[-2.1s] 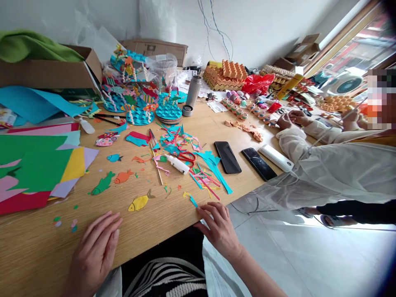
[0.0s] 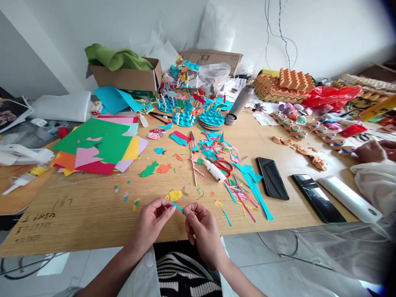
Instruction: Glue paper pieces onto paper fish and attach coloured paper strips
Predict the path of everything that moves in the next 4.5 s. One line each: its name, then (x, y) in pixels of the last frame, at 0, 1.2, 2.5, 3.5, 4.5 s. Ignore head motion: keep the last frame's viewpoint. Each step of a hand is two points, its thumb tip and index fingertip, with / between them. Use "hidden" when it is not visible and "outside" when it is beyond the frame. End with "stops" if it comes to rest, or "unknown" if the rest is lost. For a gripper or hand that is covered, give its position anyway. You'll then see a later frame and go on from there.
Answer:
short blue paper strip: (178, 207) (174, 207) (174, 198) stops
left hand: (176, 206)/(175, 210) (172, 202)/(170, 209) (159, 200)/(166, 191) (171, 183)/(176, 177) (170, 188)/(175, 182)
right hand: (185, 205)/(185, 215) (177, 210)/(180, 219) (178, 204)/(176, 211) (173, 200)/(173, 209) (172, 200)/(173, 209)

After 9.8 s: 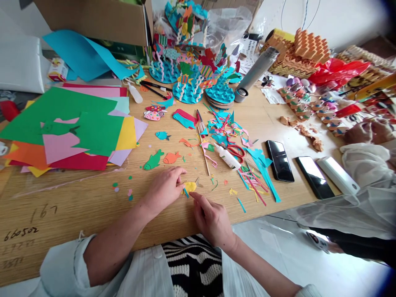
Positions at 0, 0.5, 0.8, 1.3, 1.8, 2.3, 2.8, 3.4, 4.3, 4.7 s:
left hand: (181, 184)/(187, 174) (181, 184)/(187, 174) (180, 184)/(187, 174) (181, 184)/(187, 174) (182, 183)/(187, 174) (180, 189)/(180, 185) (177, 190)/(180, 187) (179, 185)/(179, 183) (184, 182)/(179, 175) (184, 181)/(179, 175)
right hand: (198, 204)/(189, 196) (196, 206)/(186, 198) (194, 204)/(184, 194) (194, 203)/(185, 195) (199, 203)/(189, 197) (210, 186)/(205, 179) (202, 183)/(196, 185) (210, 185)/(205, 182) (258, 190)/(256, 189) (265, 187)/(262, 187)

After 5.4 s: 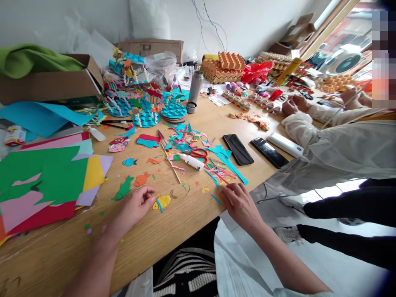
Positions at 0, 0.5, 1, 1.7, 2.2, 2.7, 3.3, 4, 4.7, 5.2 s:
wider blue paper strip: (215, 181) (214, 190) stops
red paper strip: hidden hidden hidden hidden (217, 165) (166, 206) (164, 205) (164, 208) (165, 208) (174, 212)
left hand: (155, 196)/(155, 193) (156, 196)/(154, 194) (156, 196)/(155, 194) (156, 196)/(155, 194) (154, 192)/(153, 193) (164, 200)/(163, 205) (161, 199)/(161, 204) (160, 198)/(160, 202) (160, 197)/(159, 200) (164, 205)/(160, 210)
right hand: (223, 194)/(218, 189) (220, 180)/(217, 180) (220, 175)/(219, 179) (223, 174)/(222, 178) (222, 170)/(223, 174) (170, 208)/(172, 209) (166, 209)/(168, 211) (167, 214)/(167, 216) (170, 214)/(167, 214) (218, 166)/(216, 167)

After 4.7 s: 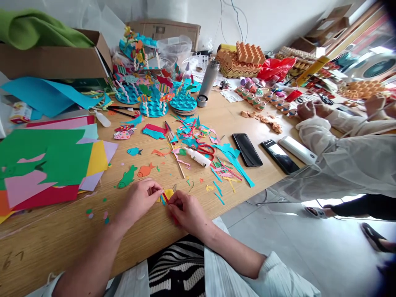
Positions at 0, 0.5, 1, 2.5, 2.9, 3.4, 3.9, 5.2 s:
red paper strip: (167, 201) (177, 206) (176, 213) (173, 224) (151, 240) (150, 223) (149, 223) (157, 220)
green paper strip: hidden hidden hidden hidden (170, 200) (164, 203) (164, 201) (192, 183)
left hand: (163, 190)/(161, 193) (167, 199)/(162, 203) (166, 205)/(160, 208) (160, 215)/(154, 217) (142, 228)/(138, 227) (145, 215)/(139, 215) (143, 215)/(138, 215) (147, 211)/(142, 212)
right hand: (171, 208)/(169, 208) (224, 164)/(222, 166) (232, 166)/(231, 168) (238, 168)/(238, 170) (172, 208)/(176, 210) (166, 210)/(170, 213) (167, 210)/(171, 213) (195, 191)/(198, 194)

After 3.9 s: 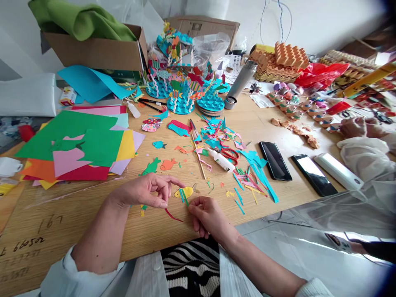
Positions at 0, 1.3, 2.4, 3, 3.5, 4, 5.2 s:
red paper strip: (173, 216) (182, 215) (185, 203) (192, 211) (190, 211) stops
green paper strip: (185, 197) (215, 185) (230, 184) stops
left hand: (168, 208)/(163, 206) (174, 205)/(167, 204) (185, 197)/(180, 199) (186, 189)/(183, 191) stops
right hand: (187, 207)/(189, 211) (217, 194)/(219, 198) (185, 205)/(186, 207) (185, 197)/(190, 205) (184, 198)/(188, 201) (184, 196)/(187, 200) (185, 195)/(189, 206)

